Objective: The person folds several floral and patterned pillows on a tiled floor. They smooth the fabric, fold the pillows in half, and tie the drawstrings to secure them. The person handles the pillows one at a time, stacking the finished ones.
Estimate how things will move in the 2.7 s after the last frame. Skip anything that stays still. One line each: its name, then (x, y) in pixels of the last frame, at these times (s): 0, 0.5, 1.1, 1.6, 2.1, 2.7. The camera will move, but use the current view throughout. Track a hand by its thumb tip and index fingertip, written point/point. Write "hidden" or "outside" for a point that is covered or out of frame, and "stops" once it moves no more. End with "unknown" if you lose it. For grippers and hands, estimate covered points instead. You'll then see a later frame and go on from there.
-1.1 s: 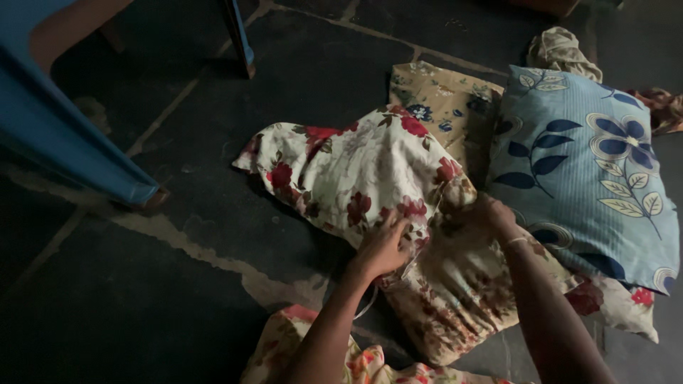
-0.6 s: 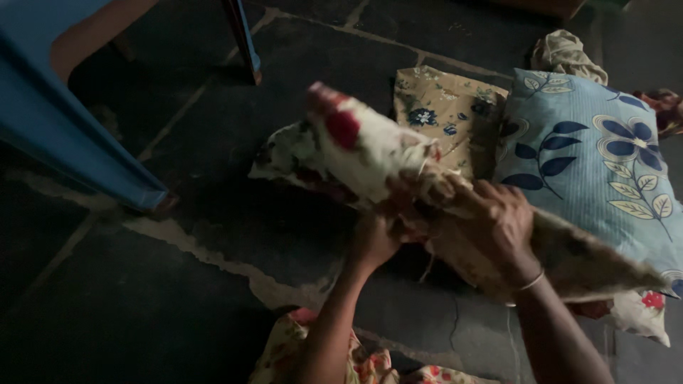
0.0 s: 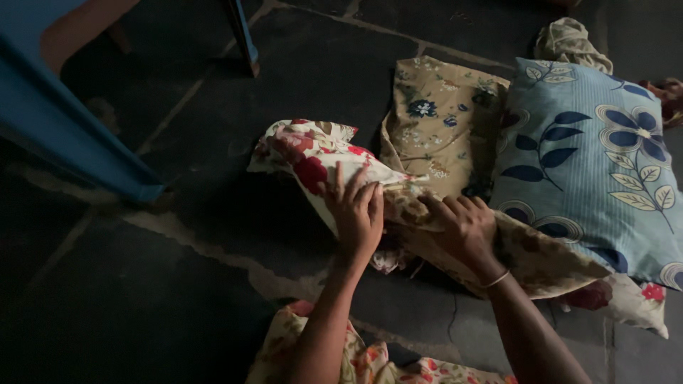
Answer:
white pillowcase with red flowers: (320, 171) (336, 183) (342, 206) (362, 159) stops
beige pillow with brown floral print: (502, 247) (502, 254) (513, 231) (490, 229) stops
left hand: (382, 191)/(377, 182) (439, 221)/(445, 218) (476, 255)/(483, 244) (400, 246)/(385, 222) (394, 270)/(377, 260) (387, 252)/(382, 252)
right hand: (420, 223)/(423, 193) (423, 239)/(428, 222) (452, 205)/(459, 188) (434, 221)/(440, 195) (398, 264)/(407, 231) (404, 269)/(415, 238)

